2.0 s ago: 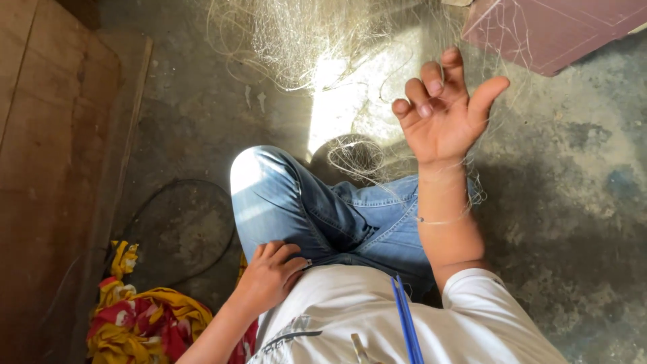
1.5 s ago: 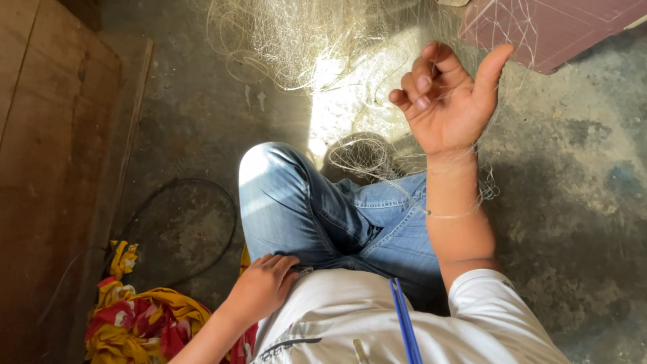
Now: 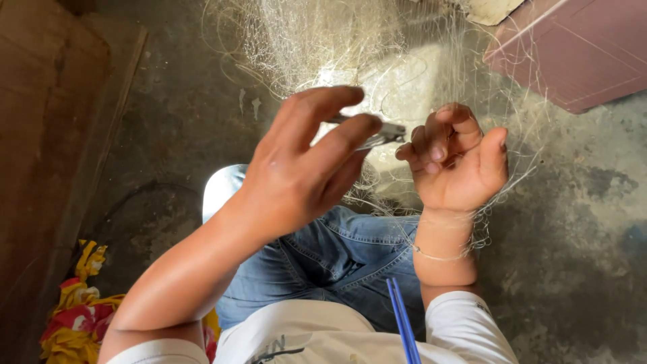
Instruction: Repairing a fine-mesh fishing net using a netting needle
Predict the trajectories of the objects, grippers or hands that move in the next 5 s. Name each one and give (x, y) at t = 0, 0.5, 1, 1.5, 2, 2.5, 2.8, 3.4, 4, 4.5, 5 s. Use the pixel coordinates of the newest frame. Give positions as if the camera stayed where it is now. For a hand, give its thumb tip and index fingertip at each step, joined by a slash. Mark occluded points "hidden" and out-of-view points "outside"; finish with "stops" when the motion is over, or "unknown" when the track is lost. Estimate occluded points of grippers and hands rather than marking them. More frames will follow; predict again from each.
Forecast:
metal nail clipper: (372, 132) (406, 126) (407, 123) (411, 124) (413, 124) (380, 120) (372, 82) (369, 117) (351, 136) (330, 139) (342, 143)
translucent fine-mesh fishing net: (399, 71) (395, 71) (399, 71) (401, 72) (402, 73) (401, 74) (397, 69) (399, 67) (391, 67) (384, 66) (393, 69)
left hand: (359, 141)/(370, 122) (392, 139)/(398, 109) (390, 140)/(398, 107) (391, 139)/(401, 112) (394, 139)/(400, 116) (368, 137)/(362, 116) (367, 105)/(370, 89) (396, 134)/(399, 132) (375, 148)/(380, 151) (354, 148)/(359, 147) (368, 152)/(371, 153)
right hand: (501, 131)/(444, 116) (493, 141)/(442, 124) (488, 145)/(440, 126) (484, 148)/(439, 126) (471, 153)/(437, 129) (512, 141)/(462, 118) (516, 134)/(478, 113) (513, 133)/(491, 109) (481, 127)/(479, 93) (455, 122)/(462, 97) (462, 145)/(472, 123)

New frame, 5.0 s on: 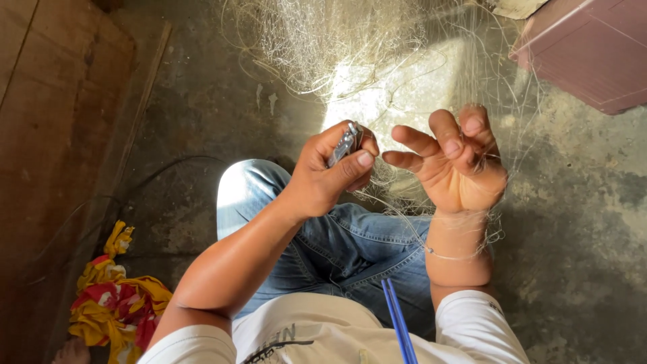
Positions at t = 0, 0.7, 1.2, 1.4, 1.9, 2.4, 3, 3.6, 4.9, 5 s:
metal nail clipper: (346, 145) (318, 135) (362, 144) (370, 146) (376, 149) (377, 149) (373, 147) (380, 148) hidden hidden
translucent fine-mesh fishing net: (400, 71) (399, 72) (395, 74) (396, 74) (394, 78) (393, 78) (391, 77) (394, 77) (352, 72) (343, 73)
left hand: (371, 155)/(375, 156) (320, 145)/(319, 120) (364, 157)/(358, 120) (373, 160)/(360, 124) (378, 162)/(369, 131) (379, 167)/(368, 134) (376, 164)/(365, 131) (381, 162)/(371, 137) (257, 294)/(255, 276) (263, 351)/(268, 334)
right hand: (469, 150)/(480, 127) (442, 153)/(456, 146) (426, 134)/(434, 132) (424, 132)/(432, 129) (422, 140)/(432, 135) (422, 144)/(432, 141) (418, 144)/(429, 139) (418, 144)/(428, 140) (510, 152)/(400, 148) (496, 147)/(387, 148)

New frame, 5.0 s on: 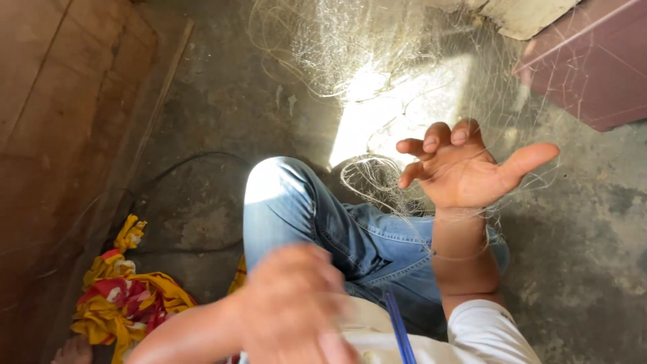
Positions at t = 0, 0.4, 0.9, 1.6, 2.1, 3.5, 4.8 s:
blue plastic netting needle: (400, 332) (345, 134) (350, 129) (357, 142) (367, 142) (392, 121) (400, 155)
translucent fine-mesh fishing net: (414, 73) (442, 63) (446, 68) (426, 65) (453, 70) (461, 71) (454, 69)
left hand: (344, 334)/(340, 320) (384, 141)/(389, 149) (395, 113)/(398, 115) (379, 118)/(385, 121) (407, 129)/(409, 126) (409, 99)/(422, 115) (431, 128)/(436, 130)
right hand: (556, 148)/(461, 144) (543, 151)/(466, 150) (535, 154)/(466, 103) (549, 154)/(472, 134) (580, 180)/(495, 172) (620, 174)/(537, 170) (578, 177)/(508, 195)

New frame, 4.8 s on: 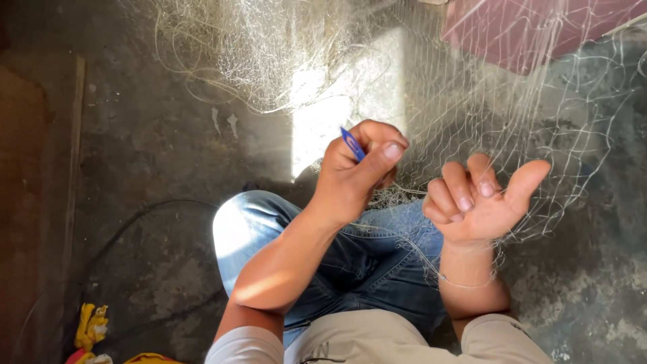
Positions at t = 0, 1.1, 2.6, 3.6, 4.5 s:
blue plastic netting needle: (357, 150) (342, 146) (358, 164) (368, 162) (358, 166)
translucent fine-mesh fishing net: (402, 83) (411, 91) (409, 94) (414, 94) (423, 124)
left hand: (397, 147)/(401, 147) (368, 147)/(367, 148) (399, 159)/(383, 161) (411, 157)/(391, 160) (395, 170)/(391, 175)
right hand: (543, 165)/(486, 197) (529, 154)/(476, 178) (550, 156)/(467, 179) (572, 148)/(479, 161) (601, 173)/(524, 205)

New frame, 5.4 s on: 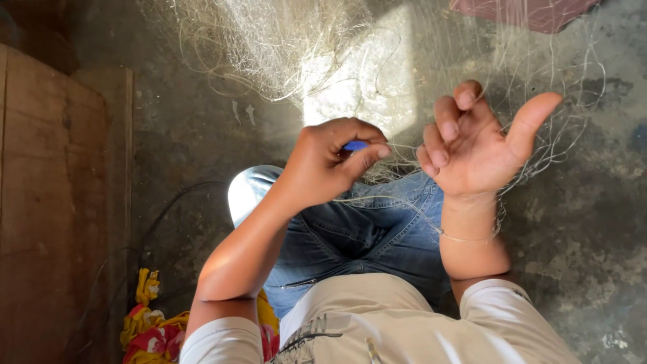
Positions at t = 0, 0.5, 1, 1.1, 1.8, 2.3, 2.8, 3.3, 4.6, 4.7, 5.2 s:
blue plastic netting needle: (353, 147) (391, 135) (370, 117) (369, 125) (366, 130) (379, 121) (352, 116) (343, 63) (320, 173) (323, 174) (257, 122)
translucent fine-mesh fishing net: (394, 73) (400, 71) (389, 64) (386, 63) (381, 58) (388, 57) (382, 55) (401, 59) (344, 70) (346, 70) (356, 69)
left hand: (387, 151)/(383, 147) (423, 154)/(420, 120) (409, 123)/(403, 128) (405, 131)/(400, 134) (402, 118)/(406, 114) (406, 112)/(411, 108) (388, 109)/(389, 106) (384, 61)/(391, 47) (342, 141)/(349, 140) (344, 142)/(350, 138) (287, 141)/(290, 104)
right hand: (555, 102)/(465, 108) (559, 116)/(479, 126) (520, 108)/(459, 131) (518, 107)/(456, 130) (509, 117)/(451, 150) (509, 129)/(458, 152) (525, 125)/(445, 113) (519, 121)/(432, 135) (474, 133)/(459, 147) (472, 129)/(455, 143) (447, 116)/(423, 125)

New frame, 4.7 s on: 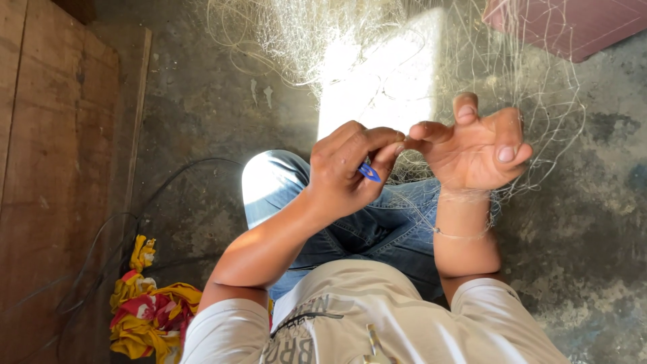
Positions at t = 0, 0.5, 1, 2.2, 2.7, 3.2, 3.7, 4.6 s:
blue plastic netting needle: (367, 171) (324, 111) (642, 246) (373, 166) (375, 184) (326, 177) (153, 174) (109, 195)
translucent fine-mesh fishing net: (409, 69) (413, 69) (370, 62) (381, 68) (381, 68) (377, 69) stops
left hand: (395, 142)/(402, 139) (356, 135)/(357, 96) (563, 232)/outside (358, 153)/(382, 140) (359, 171)/(384, 158) (343, 175)/(353, 160) (136, 182)/(157, 167) (85, 207)/(102, 187)
right hand: (525, 149)/(506, 160) (499, 131)/(471, 136) (402, 141)/(404, 114) (407, 168)/(405, 139) (396, 161)/(411, 133) (398, 150)/(416, 127) (397, 151)/(408, 115) (402, 152)/(411, 108)

